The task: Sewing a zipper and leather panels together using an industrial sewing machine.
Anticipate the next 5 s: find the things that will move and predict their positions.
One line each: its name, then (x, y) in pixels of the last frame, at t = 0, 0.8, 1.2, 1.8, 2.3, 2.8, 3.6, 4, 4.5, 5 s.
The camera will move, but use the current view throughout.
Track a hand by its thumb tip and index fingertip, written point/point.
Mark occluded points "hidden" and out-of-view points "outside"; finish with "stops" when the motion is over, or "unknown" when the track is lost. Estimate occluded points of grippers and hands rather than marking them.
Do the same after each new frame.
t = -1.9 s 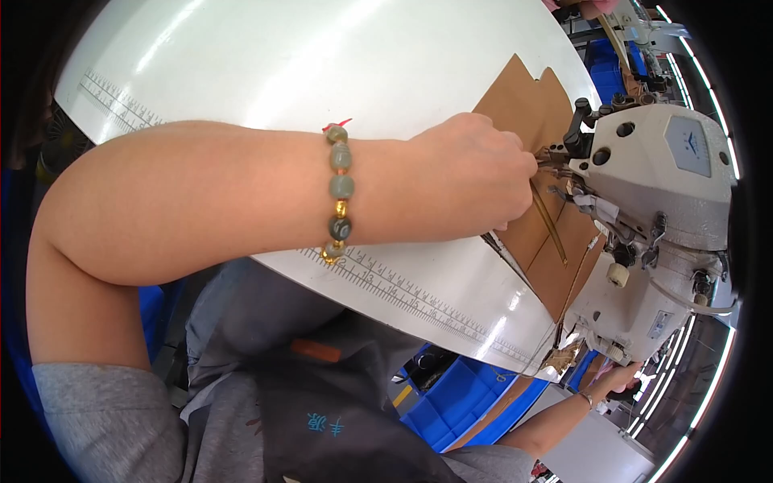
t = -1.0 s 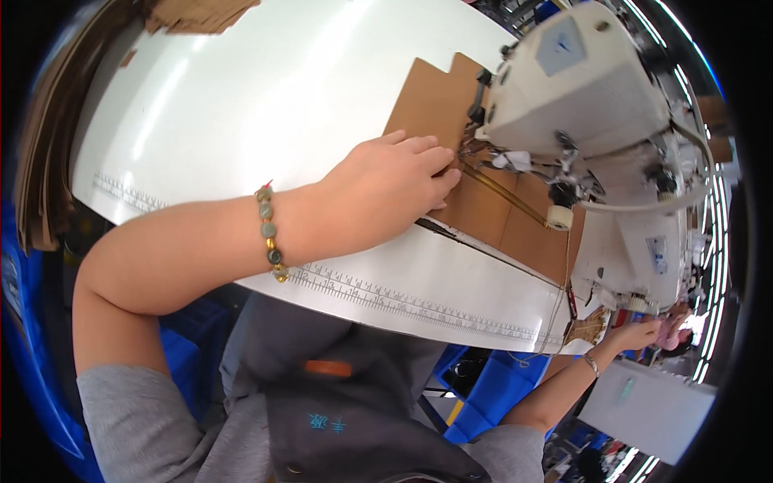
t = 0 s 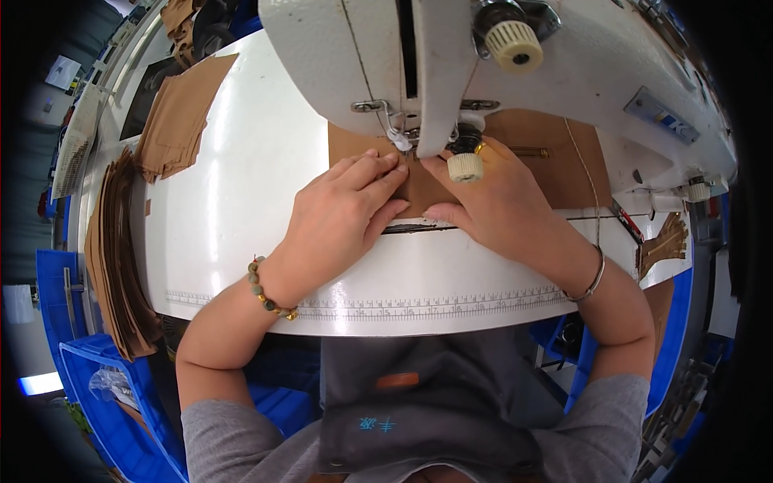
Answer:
large brown panel with gold zipper: (489, 163) (489, 153) (493, 150) (439, 250) (446, 255) (445, 252) (443, 231) (449, 231) (450, 233) (438, 239)
left hand: (396, 204)/(401, 171) (396, 197)/(399, 168) (396, 194)/(397, 167) (394, 205)/(394, 174) (406, 244)/(401, 173) (406, 245)/(402, 175) (405, 243)/(401, 169) (407, 240)/(400, 167) (345, 281)/(341, 265) (396, 320)/(403, 309)
right hand: (434, 213)/(438, 168) (434, 205)/(433, 155) (435, 206)/(432, 155) (429, 236)/(438, 201) (428, 252)/(422, 181) (431, 223)/(446, 171) (426, 254)/(424, 174) (439, 367)/(419, 309) (456, 363)/(430, 326) (471, 354)/(442, 320)

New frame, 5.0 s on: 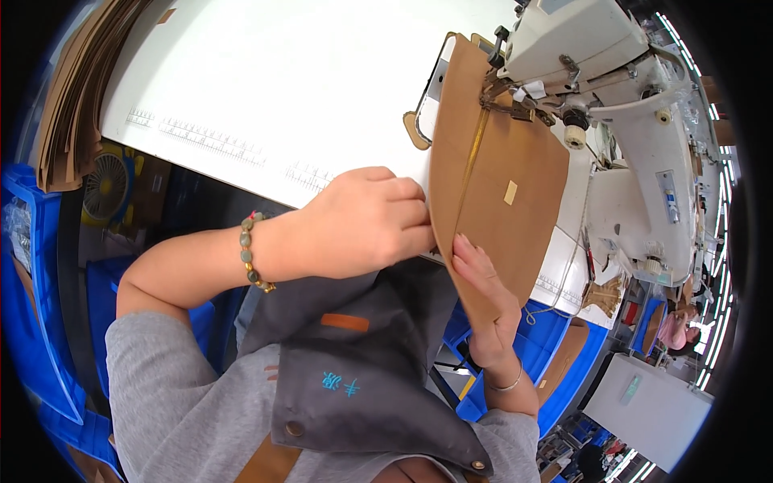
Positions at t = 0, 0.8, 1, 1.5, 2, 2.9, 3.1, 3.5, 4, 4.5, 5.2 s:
large brown panel with gold zipper: (489, 181) (504, 187) (502, 187) (505, 183) (503, 182) (477, 185) (478, 185) (479, 181) (480, 184) (490, 150) (493, 139)
left hand: (407, 239)/(420, 230) (419, 256)/(419, 244) (419, 259)/(416, 247) (418, 263)/(422, 242) (414, 269)/(418, 247) (355, 202)/(384, 182) (406, 213)/(438, 172) (410, 233)/(444, 165) (414, 242)/(451, 170) (431, 200)/(462, 134) (435, 184)/(454, 122)
right hand: (474, 296)/(450, 256) (513, 263)/(506, 237) (504, 259)/(497, 232) (553, 205)/(550, 184) (558, 163)/(556, 149) (417, 272)/(431, 227) (418, 272)/(433, 228) (436, 234)/(466, 180) (438, 248)/(462, 183) (445, 207)/(475, 148) (456, 199)/(474, 155)

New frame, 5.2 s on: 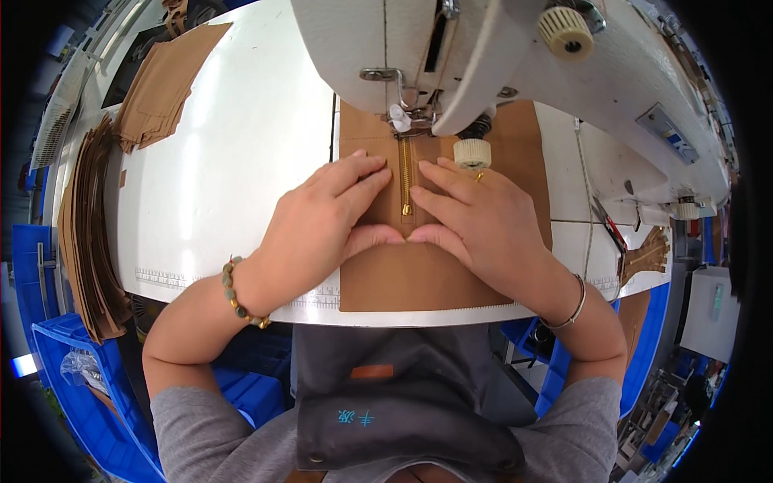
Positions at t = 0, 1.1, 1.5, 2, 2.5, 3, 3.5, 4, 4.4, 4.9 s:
large brown panel with gold zipper: (432, 163) (427, 169) (430, 164) (420, 160) (417, 158) (419, 157) (431, 155) (467, 189) (462, 192) (459, 188)
left hand: (390, 243)/(383, 170) (391, 203)/(392, 150) (390, 197)/(391, 148) (394, 219)/(394, 159) (396, 204)/(397, 145) (395, 203)/(393, 143) (396, 194)/(393, 143) (394, 226)/(391, 158) (392, 241)/(385, 160) (397, 235)/(387, 155)
right hand: (419, 246)/(420, 191) (419, 197)/(421, 159) (428, 190)/(416, 160) (418, 212)/(413, 165) (418, 194)/(422, 166) (414, 193)/(423, 171) (458, 153)/(457, 126) (428, 249)/(419, 219) (423, 225)/(422, 170) (423, 219)/(423, 164)

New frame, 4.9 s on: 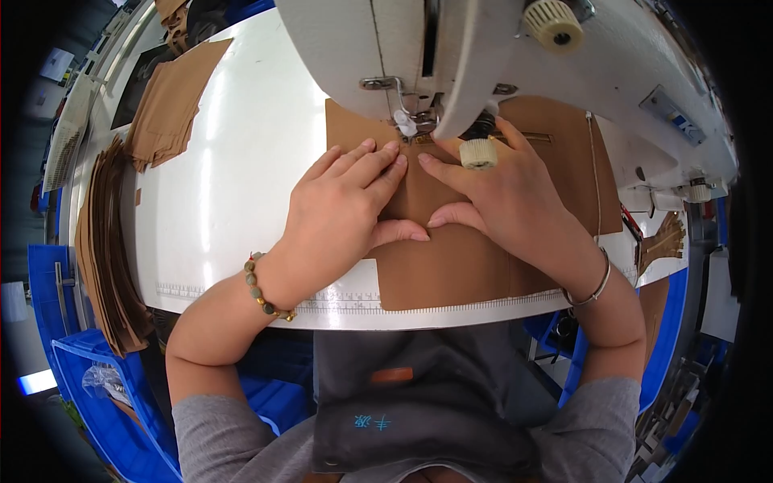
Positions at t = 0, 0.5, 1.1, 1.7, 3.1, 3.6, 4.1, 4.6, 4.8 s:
large brown panel with gold zipper: (471, 187) (472, 185) (479, 186) (480, 185) (496, 168) (494, 166) (448, 269) (460, 279) (461, 280)
red and black thread snips: (630, 223) (630, 223) (630, 223) (630, 223) (630, 223) (630, 223) (620, 218) (450, 213) (415, 212)
left hand: (413, 237)/(397, 159) (412, 230)/(394, 156) (412, 225)/(395, 150) (414, 224)/(398, 150) (412, 188)/(409, 164) (405, 189)/(413, 151) (364, 314)/(361, 248) (387, 322)/(386, 260) (389, 324)/(388, 262)
right hand: (438, 220)/(434, 165) (436, 218)/(425, 153) (500, 97)/(488, 91) (485, 133)/(508, 131) (291, 186)/(349, 100) (345, 280)/(338, 229) (619, 228)/(623, 215) (467, 207)/(468, 187) (434, 219)/(432, 205)

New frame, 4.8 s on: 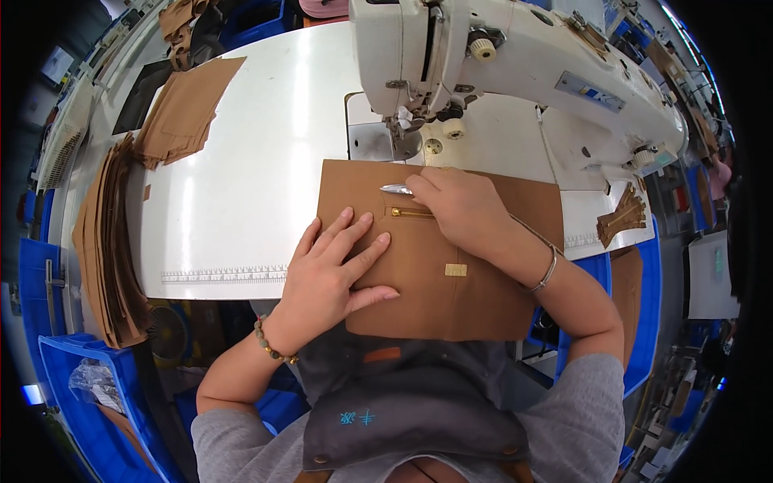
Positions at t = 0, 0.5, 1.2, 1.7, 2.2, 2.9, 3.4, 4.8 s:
large brown panel with gold zipper: (447, 251) (444, 261) (442, 255) (391, 259) (411, 262) (399, 280) (398, 290) (422, 265)
red and black thread snips: (407, 190) (421, 173) (446, 206) (585, 187) stops
left hand: (388, 297)/(385, 239) (384, 318)/(386, 269) (389, 292)/(384, 254) (337, 288)/(322, 247) (427, 259)/(422, 193) (422, 267)/(433, 249) (420, 287)/(432, 279) (377, 246)/(395, 221)
right hand: (420, 203)/(418, 191) (428, 184)/(428, 173) (443, 202)/(436, 177) (558, 204)/(567, 191) (497, 248)/(521, 206) (507, 320)/(509, 314) (483, 275)/(480, 271) (442, 254)/(467, 236)

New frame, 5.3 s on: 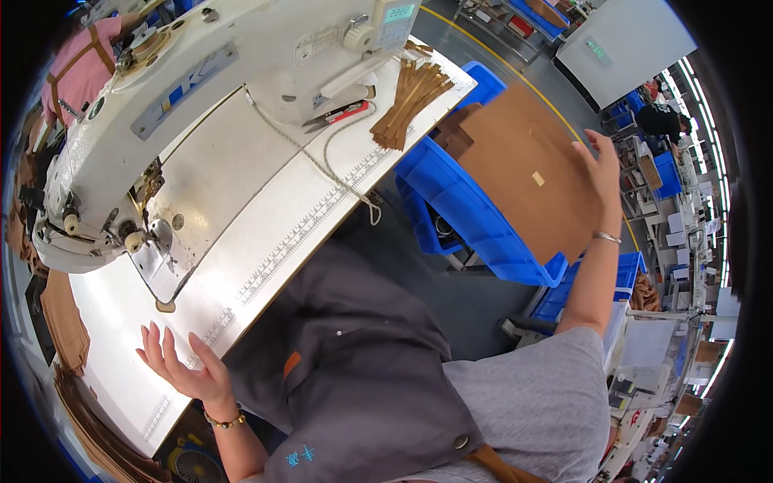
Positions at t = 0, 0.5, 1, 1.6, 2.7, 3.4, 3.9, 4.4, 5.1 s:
large brown panel with gold zipper: (529, 175) (471, 165) (471, 165) (471, 165) (471, 165) (471, 165) hidden hidden hidden
brown zipper strip: hidden (414, 101) (406, 102) (242, 288) (245, 301) (237, 271) (231, 274) stops
small brown rectangular fabric piece: hidden hidden hidden (57, 320) (198, 326) (223, 296) stops
left hand: (183, 338)/(163, 326) (190, 334)/(172, 319) (219, 323)/(208, 308) (76, 313)/(79, 315) (201, 359)/(201, 337) (164, 277)/(159, 249) (156, 261)/(148, 244) (139, 261)/(126, 236) (190, 282)/(175, 257)
right hand: (578, 136)/(588, 129) (434, 89)/(417, 81) (435, 92)/(415, 81) (240, 263)/(220, 267) (229, 287)/(218, 276) (217, 276)/(198, 267) (215, 271)/(192, 257) (213, 268)/(188, 254) (214, 262)/(191, 254)

